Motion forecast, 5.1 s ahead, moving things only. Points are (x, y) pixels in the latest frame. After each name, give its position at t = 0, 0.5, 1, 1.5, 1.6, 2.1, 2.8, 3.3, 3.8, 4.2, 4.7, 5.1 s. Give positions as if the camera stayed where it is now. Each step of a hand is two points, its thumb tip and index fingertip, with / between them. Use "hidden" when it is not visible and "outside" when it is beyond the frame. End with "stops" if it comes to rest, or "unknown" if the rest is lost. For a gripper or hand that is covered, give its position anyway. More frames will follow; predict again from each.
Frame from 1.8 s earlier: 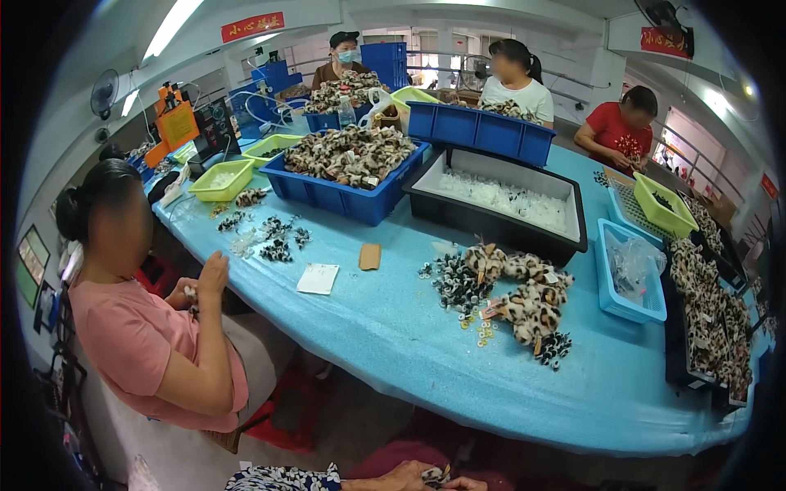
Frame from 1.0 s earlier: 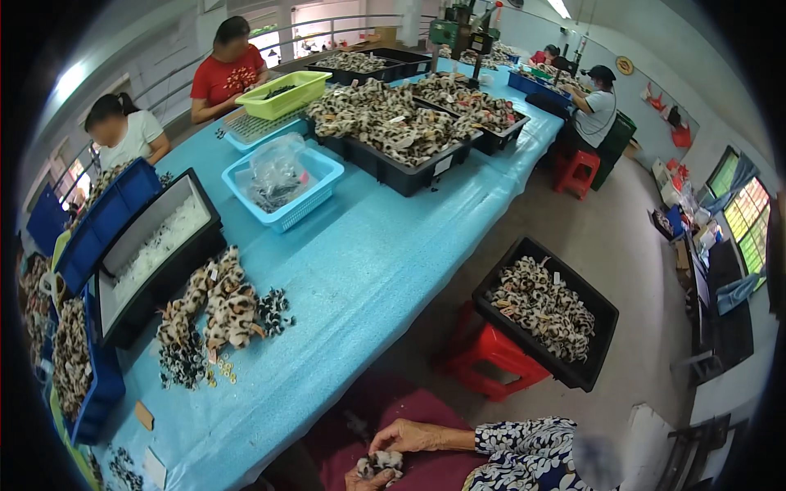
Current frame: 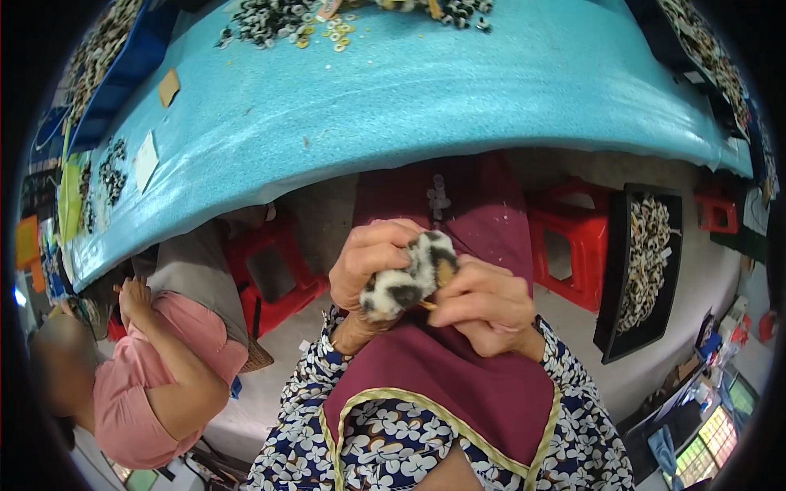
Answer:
leopard-print plush toy skin: (409, 277) (406, 295) (408, 302) (410, 280) (409, 279) (404, 272) (393, 262) (362, 274) (386, 293) (398, 296) (395, 298) (392, 294)
left hand: (428, 284)/(406, 258) (423, 305)/(409, 268) (422, 301)/(413, 277) (418, 272)/(414, 263) (414, 271)/(414, 260) (411, 268)/(412, 254) (402, 259)/(396, 247) (367, 265)/(365, 257) (403, 285)/(395, 273) (410, 309)/(402, 286) (410, 289)/(402, 275) (405, 283)/(396, 270)
right hand: (438, 312)/(435, 316) (439, 278)/(444, 270) (437, 279)/(437, 271) (434, 287)/(435, 277) (436, 280)/(436, 267) (438, 72)/(429, 62) (364, 25)/(351, 26) (477, 145)/(466, 140) (445, 176)/(436, 166) (402, 251)/(394, 226) (412, 264)/(400, 238) (412, 264)/(401, 242)

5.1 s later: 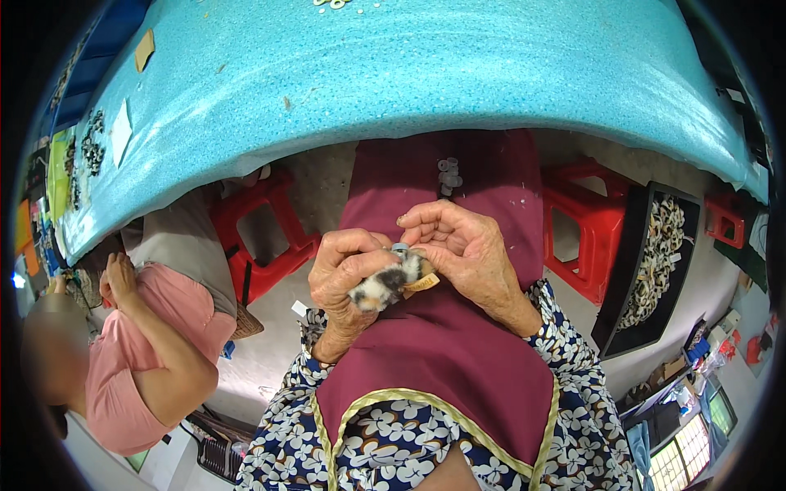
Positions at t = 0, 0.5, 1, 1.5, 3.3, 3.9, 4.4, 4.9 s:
leopard-print plush toy skin: (389, 282) (368, 251) (455, 239) (475, 225) (467, 267) (470, 265) (460, 246) (436, 231)
left hand: (405, 271)/(396, 256) (370, 244)/(366, 223) (461, 225)/(460, 199) (476, 208)/(480, 180) (451, 217)/(473, 217) (459, 224)/(477, 230) (450, 214)/(469, 217) (427, 208)/(448, 199)
right hand: (415, 249)/(404, 223) (389, 228)/(397, 210) (469, 245)/(477, 227) (509, 228)/(509, 211) (503, 240)/(494, 221) (487, 219)/(480, 213) (478, 206)/(474, 198) (550, 4)/outside

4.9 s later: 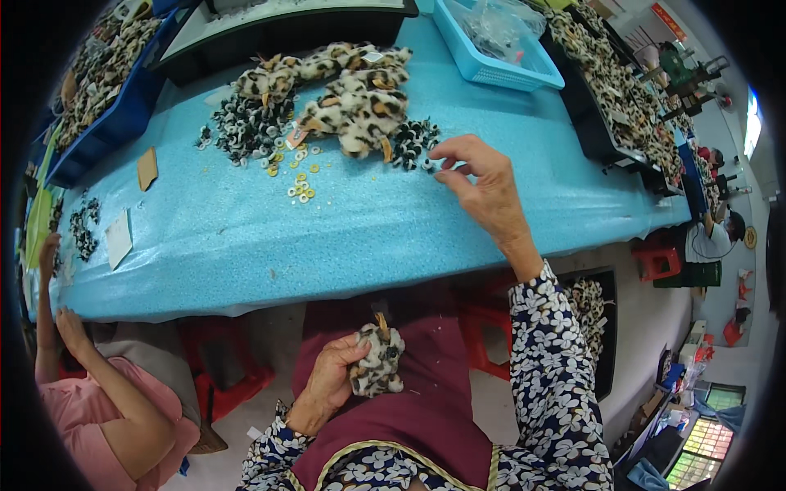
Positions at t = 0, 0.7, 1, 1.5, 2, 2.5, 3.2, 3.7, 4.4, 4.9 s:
leopard-print plush toy skin: (376, 360) (365, 347) (373, 356) (373, 364) (383, 376) (380, 382) (368, 432) (377, 434) (375, 430) (375, 418)
small black plastic toy eye: (432, 169) (433, 296) (393, 351) (383, 357) hidden hidden hidden hidden hidden hidden
left hand: (367, 343)/(382, 335) (348, 325)/(369, 321) (357, 334)/(377, 331) (366, 341)/(383, 340) (381, 380)/(383, 368) (377, 389)/(385, 371) (365, 427)/(361, 423) (375, 431)/(371, 425) (362, 425)/(363, 419) (358, 412)/(361, 407)
right hand: (444, 174)/(442, 159) (436, 306)/(433, 283) (401, 352)/(394, 340) (391, 359)/(385, 347) (389, 375)/(392, 368) (387, 392)/(382, 363) (398, 393)/(394, 389) (390, 300)/(379, 293) (377, 409)/(369, 400) (378, 400)/(370, 393)

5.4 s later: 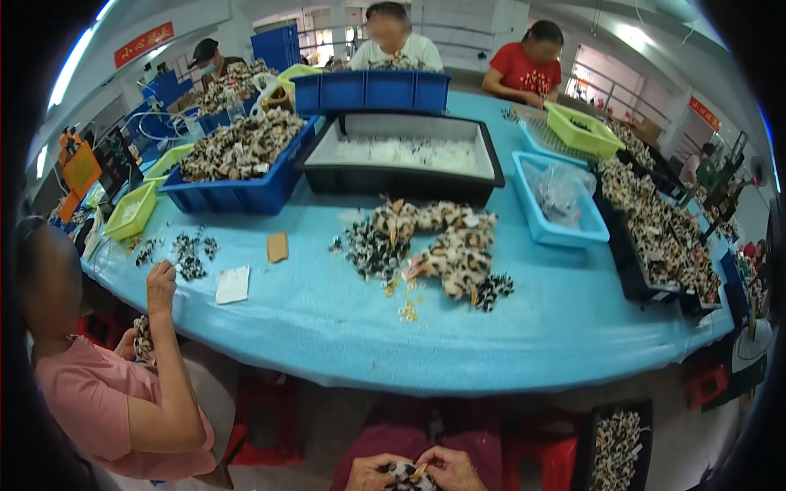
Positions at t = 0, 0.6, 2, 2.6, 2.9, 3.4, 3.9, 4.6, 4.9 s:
leopard-print plush toy skin: (408, 477) (400, 450) hidden hidden hidden hidden hidden hidden hidden
leopard-print plush toy skin: (461, 264) (461, 264) (461, 264) (449, 245) (473, 260) (460, 415) (434, 437) (431, 448) (415, 455)
left hand: (401, 475)/(405, 462) (406, 454)/(407, 449) (451, 455)/(455, 449) (435, 436)/(439, 428) (421, 410)/(425, 379) (437, 412)/(441, 400) (447, 443)/(445, 426) (426, 424)/(438, 429) (409, 439)/(418, 436)
right hand: (420, 466)/(418, 460) (396, 456)/(405, 453) (580, 441)/(579, 438) (476, 231)/(460, 222) (503, 260)/(493, 254) (489, 416)/(478, 402) (456, 445)/(450, 437) (454, 423)/(448, 437) (446, 442)/(446, 438)

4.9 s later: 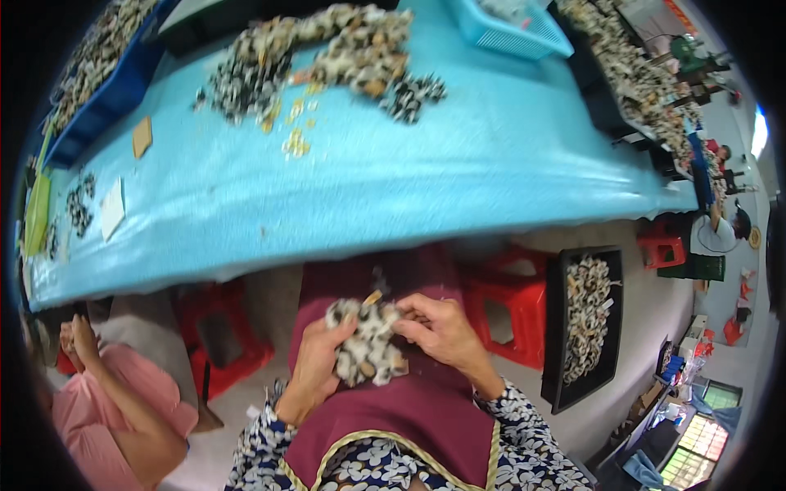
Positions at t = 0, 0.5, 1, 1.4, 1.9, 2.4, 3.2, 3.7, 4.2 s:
leopard-print plush toy skin: (366, 340) (364, 337) (364, 330) (363, 333) (367, 322) (374, 337) (383, 356) (383, 366) (371, 394)
small black plastic toy eye: hidden hidden hidden (447, 104) (437, 268) (385, 333) hidden hidden hidden
left hand: (354, 320)/(364, 313) (351, 314)/(363, 313) (349, 308)/(360, 305) (349, 312)/(360, 308) (346, 299)/(363, 298) (365, 313)/(375, 310) (384, 356)/(380, 338) (390, 371)/(389, 354) (365, 396)/(358, 381)
right hand: (398, 319)/(397, 312) (463, 102)/(456, 87) (453, 111)/(446, 94) (450, 115)/(446, 99) (443, 275)/(438, 262) (393, 336)/(386, 310) (394, 347)/(395, 337) (398, 361)/(398, 341) (386, 394)/(386, 386)

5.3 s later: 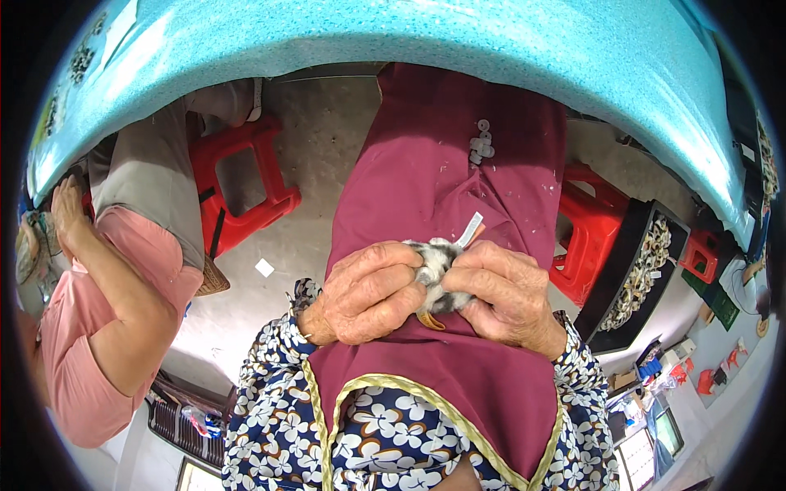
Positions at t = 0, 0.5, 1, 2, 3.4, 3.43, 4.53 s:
leopard-print plush toy skin: (434, 279) (435, 284) (432, 304) (452, 305) (425, 266) (425, 263) (421, 218)
left hand: (410, 294)/(416, 288) (405, 284)/(426, 274) (416, 290)/(425, 284) (428, 306)/(446, 301) (412, 253)/(423, 227) (413, 250)/(424, 225) (425, 207)/(421, 181)
right hand: (460, 293)/(447, 278) (446, 310)/(444, 300) (444, 323)/(446, 306) (434, 219)/(428, 182) (443, 235)/(445, 203) (443, 233)/(445, 201) (443, 204)/(439, 183)

